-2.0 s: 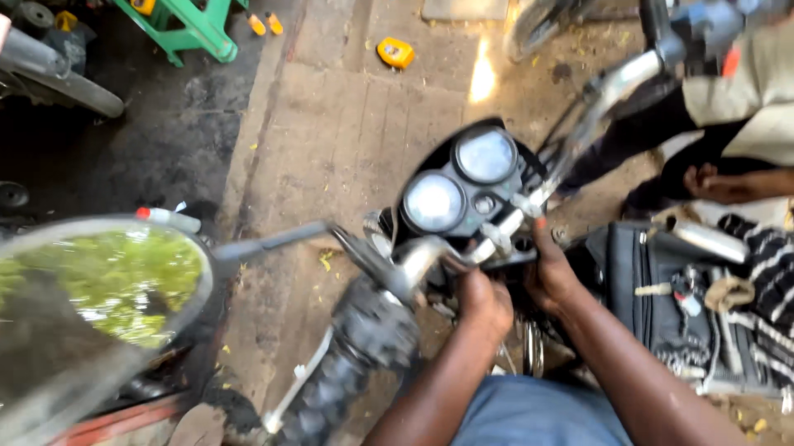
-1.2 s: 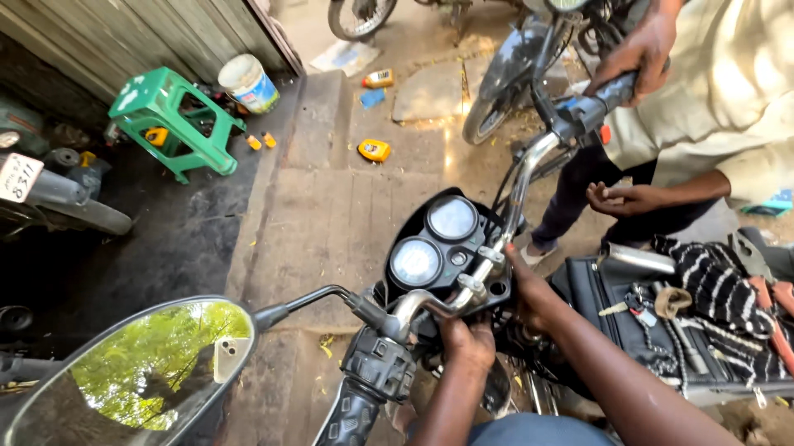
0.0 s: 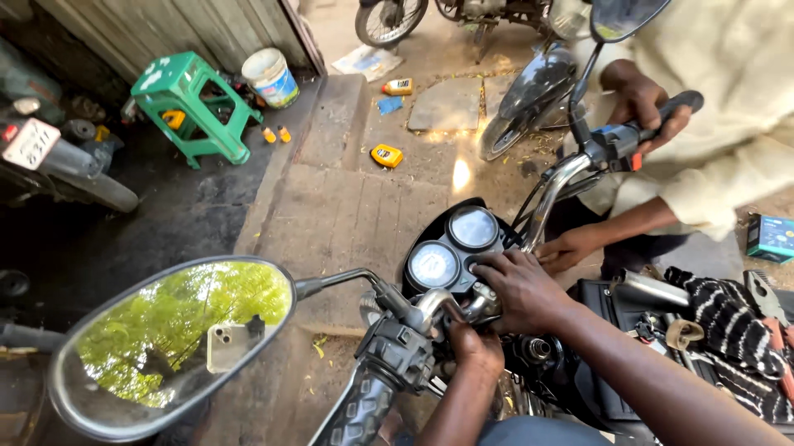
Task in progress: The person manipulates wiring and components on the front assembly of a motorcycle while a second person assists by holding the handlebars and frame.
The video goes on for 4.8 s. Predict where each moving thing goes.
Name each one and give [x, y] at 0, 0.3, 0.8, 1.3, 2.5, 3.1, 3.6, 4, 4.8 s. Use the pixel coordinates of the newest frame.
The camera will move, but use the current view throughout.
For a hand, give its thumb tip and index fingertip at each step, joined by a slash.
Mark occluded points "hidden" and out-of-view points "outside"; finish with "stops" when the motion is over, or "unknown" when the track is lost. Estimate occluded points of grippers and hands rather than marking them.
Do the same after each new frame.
chrome motorcycle handlebar with gauge cluster: [494, 282] [499, 282] [475, 271] [485, 275] [490, 274] [490, 276] [492, 275] [492, 272] [503, 262]
left hand: [450, 304]/[466, 292] [469, 305]/[479, 295] [447, 294]/[456, 282] [464, 298]/[476, 287] [460, 291]/[471, 284] [461, 294]/[473, 288] [464, 298]/[473, 293] [466, 293]/[473, 288] [474, 285]/[482, 277]
right hand: [494, 330]/[470, 263] [504, 329]/[480, 263] [492, 324]/[496, 299] outside [733, 359]/[728, 347] [705, 319]/[702, 302] [688, 315]/[688, 306] [702, 321]/[701, 317] [748, 353]/[753, 346]

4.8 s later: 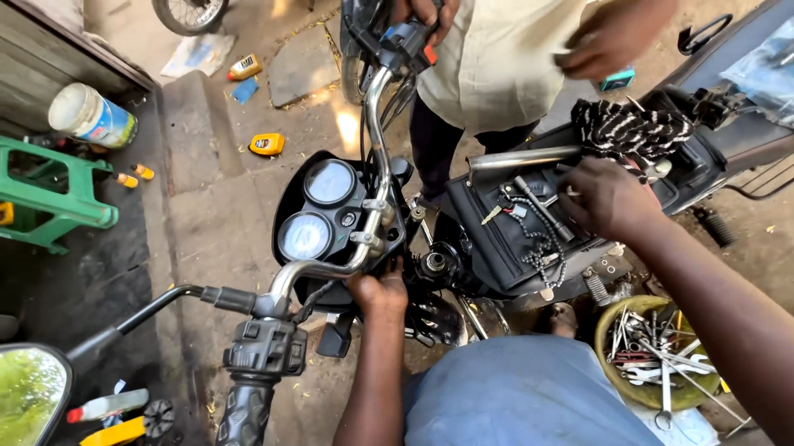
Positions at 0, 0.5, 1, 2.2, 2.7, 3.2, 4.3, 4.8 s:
chrome motorcycle handlebar with gauge cluster: [371, 222] [361, 235] [354, 209] [359, 217] [355, 207] [359, 209] [360, 226] [351, 238]
small metal Allen key: hidden [481, 293] [442, 249] hidden hidden hidden hidden hidden
left hand: [353, 257]/[363, 245] [340, 269]/[355, 252] [356, 243]/[374, 222] [340, 253]/[360, 230] [343, 246]/[362, 224] [348, 246]/[368, 226] [350, 252]/[368, 236] [329, 270]/[350, 248]
right hand: [563, 196]/[565, 188] [477, 282]/[461, 267] [439, 251]/[435, 249] [387, 256]/[388, 257] [382, 251]/[388, 249] [385, 258]/[385, 259] [389, 256]/[380, 258] [377, 287]/[376, 278]

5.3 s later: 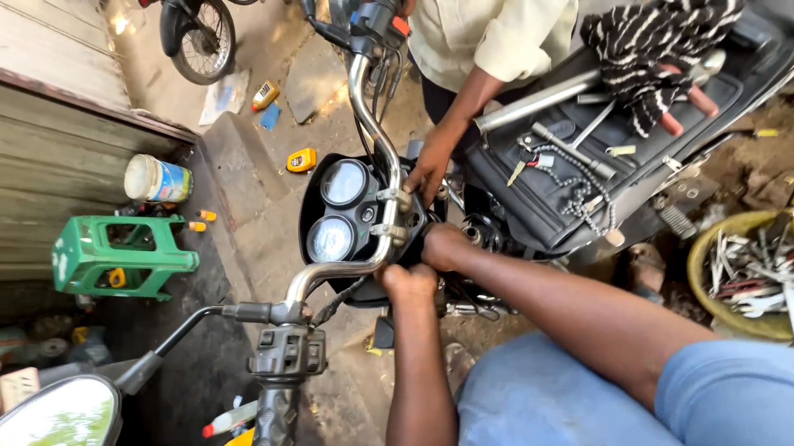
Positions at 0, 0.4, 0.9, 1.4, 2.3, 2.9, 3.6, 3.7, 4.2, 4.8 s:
chrome motorcycle handlebar with gauge cluster: [391, 213] [398, 191] [393, 191] [393, 197] [403, 207] [355, 266] [364, 273] [402, 222] [400, 223] [417, 206]
left hand: [376, 243]/[392, 218] [383, 225]/[400, 205] [380, 221]/[397, 200] [382, 232]/[396, 212] [434, 308]/[424, 290] [327, 355]/[309, 340] [378, 371]/[366, 352] [435, 377]/[425, 357] [457, 259]/[459, 258] [464, 244]/[461, 242]
right hand: [425, 252]/[425, 243] [432, 240]/[432, 233] [428, 234]/[428, 225] [427, 238]/[427, 231] [431, 232]/[436, 220] [434, 246]/[433, 237] [430, 249]/[439, 237] [432, 247]/[437, 234] [434, 248]/[436, 238] [436, 242]/[442, 225]

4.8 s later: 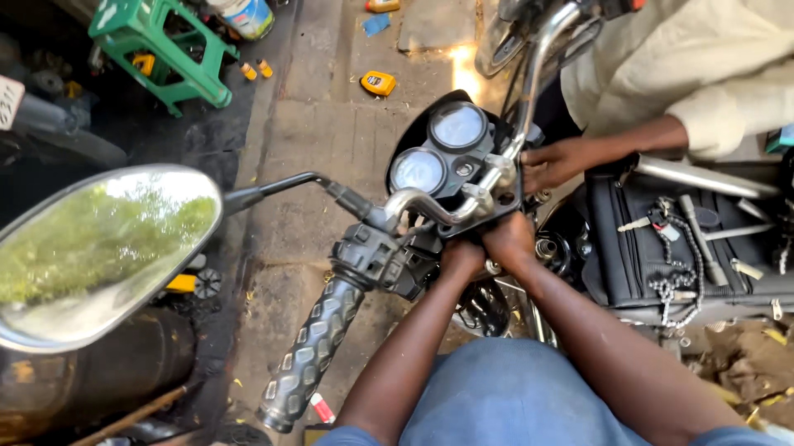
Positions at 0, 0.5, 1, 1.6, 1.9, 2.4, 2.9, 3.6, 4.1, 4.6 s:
chrome motorcycle handlebar with gauge cluster: [488, 181] [451, 190] stops
left hand: [477, 244]/[474, 241] [470, 236]/[463, 243] [488, 206]/[488, 215] [497, 184]/[501, 188] [516, 178]/[516, 182] [461, 216]/[444, 210] [451, 86]/[440, 79] [438, 240]/[420, 255] [448, 236]/[445, 244] [448, 241]/[448, 251]
right hand: [475, 224]/[488, 213] [484, 261]/[474, 254] [494, 222]/[480, 224] [504, 203]/[488, 202] [508, 198]/[491, 198] [515, 203]/[501, 205] [514, 236]/[504, 237] [459, 255]/[444, 254] [461, 245]/[442, 251] [471, 246]/[460, 240]

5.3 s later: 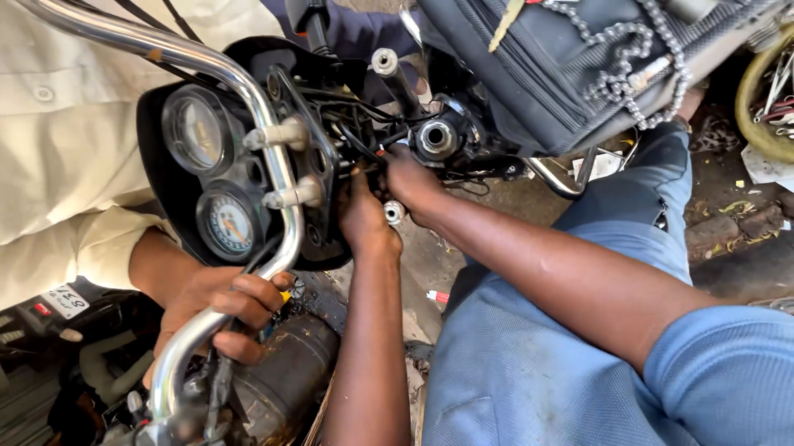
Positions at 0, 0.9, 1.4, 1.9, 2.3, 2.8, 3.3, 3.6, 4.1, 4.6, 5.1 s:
left hand: [358, 169]/[365, 162] [391, 170]/[391, 172] [403, 181]/[396, 169] [372, 197]/[340, 185] [376, 205]/[365, 189] [389, 200]/[374, 182] [394, 203]/[374, 183] [388, 192]/[365, 174] [373, 191]/[349, 182] [338, 261]/[312, 242] [396, 212]/[395, 198]
right hand: [385, 155]/[376, 159] [388, 182]/[388, 152] [377, 165]/[370, 148] [395, 181]/[390, 167] [392, 183]/[372, 177] [412, 161]/[399, 152] [390, 182]/[370, 180] [408, 175]/[392, 169] [402, 177]/[385, 171] [408, 163]/[395, 157] [427, 152]/[419, 150]

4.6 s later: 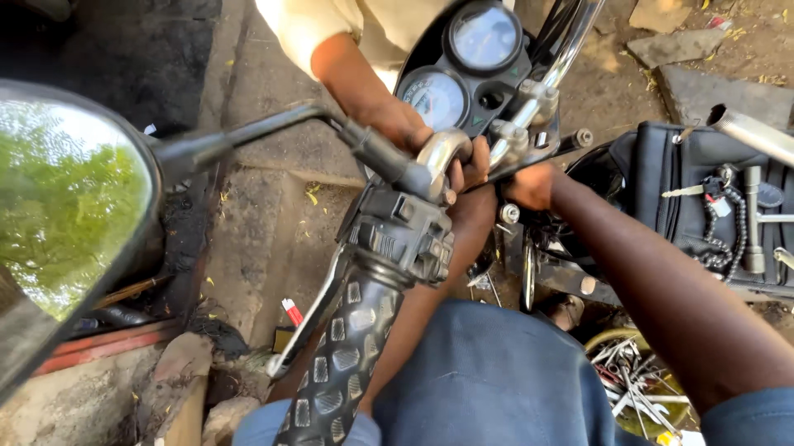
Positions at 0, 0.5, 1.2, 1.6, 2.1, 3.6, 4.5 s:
black and white striped cloth: hidden hidden hidden hidden hidden outside [712, 205]
small metal Allen key: hidden hidden hidden hidden hidden [498, 246] [548, 238]
left hand: [456, 196]/[465, 164] [490, 208]/[489, 200] [489, 214]/[501, 176] [502, 222]/[513, 174] [497, 227]/[500, 189] [517, 251]/[526, 256] [571, 257]/[564, 223]
right hand: [506, 189]/[494, 178] [500, 197]/[492, 191] [490, 170]/[488, 167] [496, 162]/[493, 161] [513, 158]/[510, 156] outside [703, 246]/[720, 220]

